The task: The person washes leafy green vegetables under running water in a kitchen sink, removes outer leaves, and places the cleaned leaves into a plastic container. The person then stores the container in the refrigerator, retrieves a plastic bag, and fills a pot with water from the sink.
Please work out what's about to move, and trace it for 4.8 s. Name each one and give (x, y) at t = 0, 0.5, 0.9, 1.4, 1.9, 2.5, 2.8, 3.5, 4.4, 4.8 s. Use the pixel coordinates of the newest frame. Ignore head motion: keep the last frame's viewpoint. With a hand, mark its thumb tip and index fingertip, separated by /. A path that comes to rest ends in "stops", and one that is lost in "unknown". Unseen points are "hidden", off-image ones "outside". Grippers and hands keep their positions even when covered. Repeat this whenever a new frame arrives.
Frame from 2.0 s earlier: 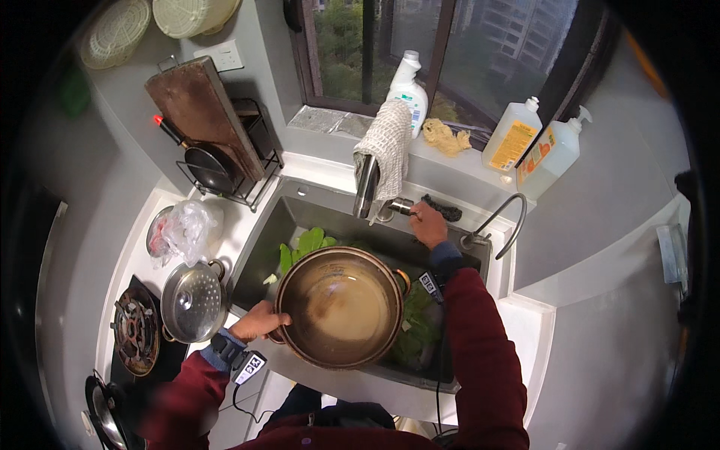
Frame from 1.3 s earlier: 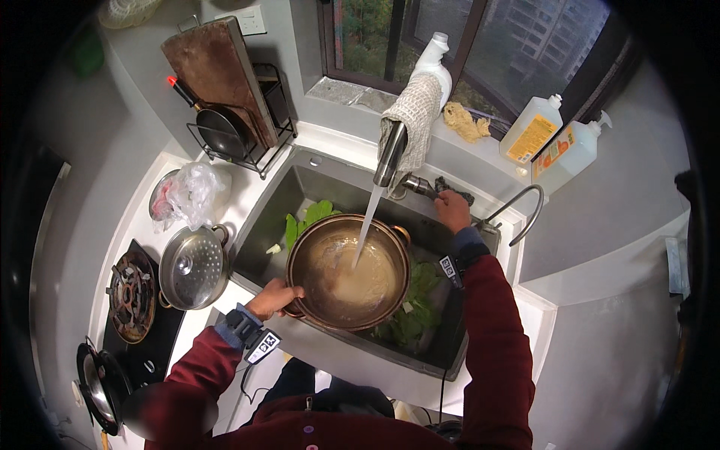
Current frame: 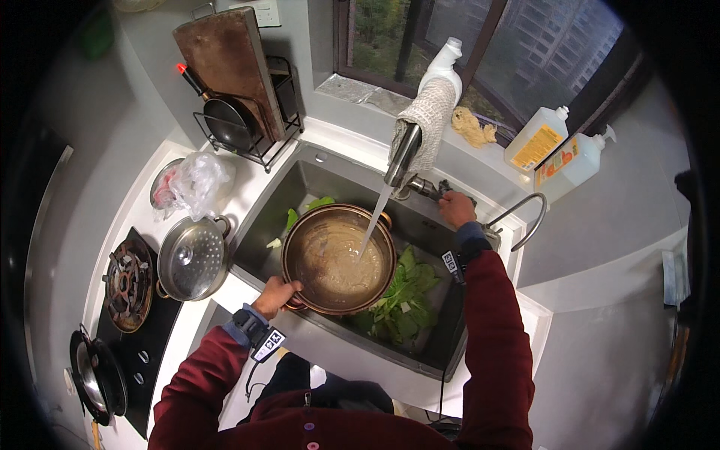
bronze two-handled pot: (339, 259) (338, 263) (339, 265) (340, 258) (340, 258) (342, 258) (341, 258) (342, 262) (338, 262) (324, 267)
left hand: (300, 284)/(299, 293) (298, 288)/(300, 295) (300, 288)/(301, 295) (302, 284)/(304, 292) (304, 283)/(305, 291) (306, 282)/(308, 291) (306, 284)/(307, 290) (305, 284)/(307, 291) (300, 288)/(303, 293) (284, 294)/(287, 297)
right hand: (439, 201)/(441, 199) (439, 201)/(442, 200) (439, 201)/(442, 199) (440, 202)/(443, 201) (440, 202)/(442, 201) (440, 202)/(441, 201) (440, 202)/(442, 201) (441, 202)/(443, 203) (431, 196)/(439, 199) (411, 220)/(410, 224)

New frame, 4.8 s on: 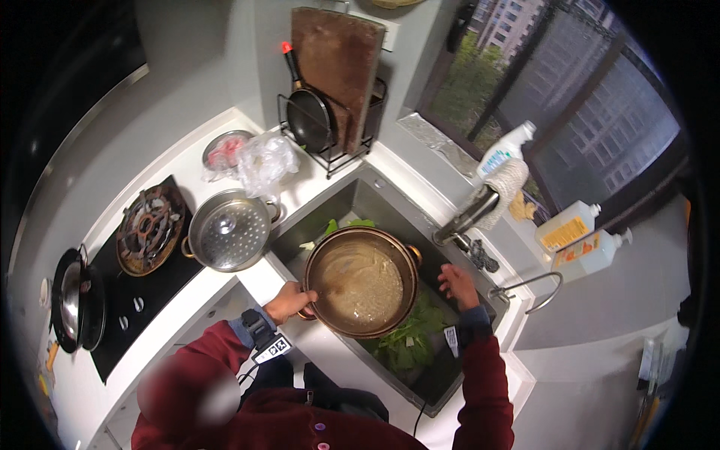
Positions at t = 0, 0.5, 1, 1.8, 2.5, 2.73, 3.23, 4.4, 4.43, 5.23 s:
bronze two-handled pot: (360, 282) (296, 287) (167, 259) (138, 218) (211, 228) (306, 260) (391, 290) (383, 290) (381, 290) (210, 244)
left hand: (316, 295)/(315, 299) (248, 306)/(252, 312) (138, 287)/(141, 296) (114, 242)/(117, 246) (155, 234)/(158, 236) (242, 249)/(242, 254) (341, 271)/(338, 276) (331, 278)/(329, 281) (328, 278)/(326, 282) (164, 257)/(167, 263)
right hand: (446, 265)/(441, 269) (355, 292)/(358, 281) (210, 245)/(212, 238) (165, 194)/(169, 193) (341, 250)/(341, 249) (455, 260)/(461, 261) (470, 255)/(475, 253) (464, 248)/(465, 258) (466, 251)/(461, 261) (276, 203)/(271, 198)

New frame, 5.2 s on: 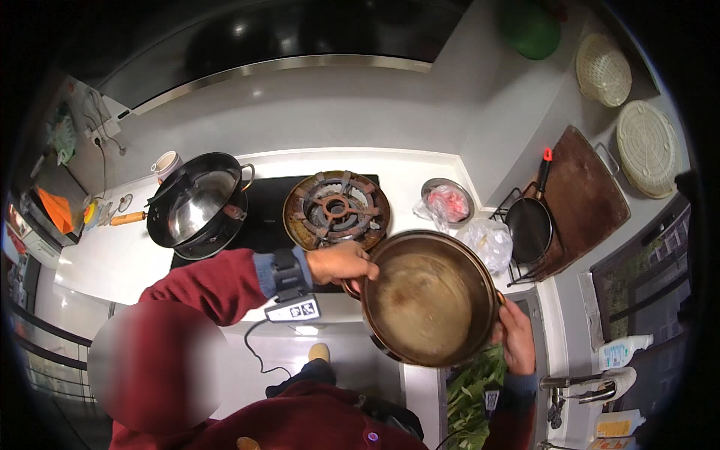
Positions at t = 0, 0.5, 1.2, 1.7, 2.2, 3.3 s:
bronze two-handled pot: (429, 298) (343, 195) (346, 195) (340, 196) (339, 195) (329, 191)
left hand: (376, 275)/(370, 280) (297, 184)/(293, 187) (303, 184)/(300, 188) (299, 187)/(296, 191) (303, 181)/(296, 190) (370, 266)/(367, 275)
right hand: (503, 308)/(495, 296) (405, 192)/(400, 187) (401, 191)/(396, 187) (396, 190)/(391, 186) (393, 189)/(390, 187) (426, 289)/(437, 274)

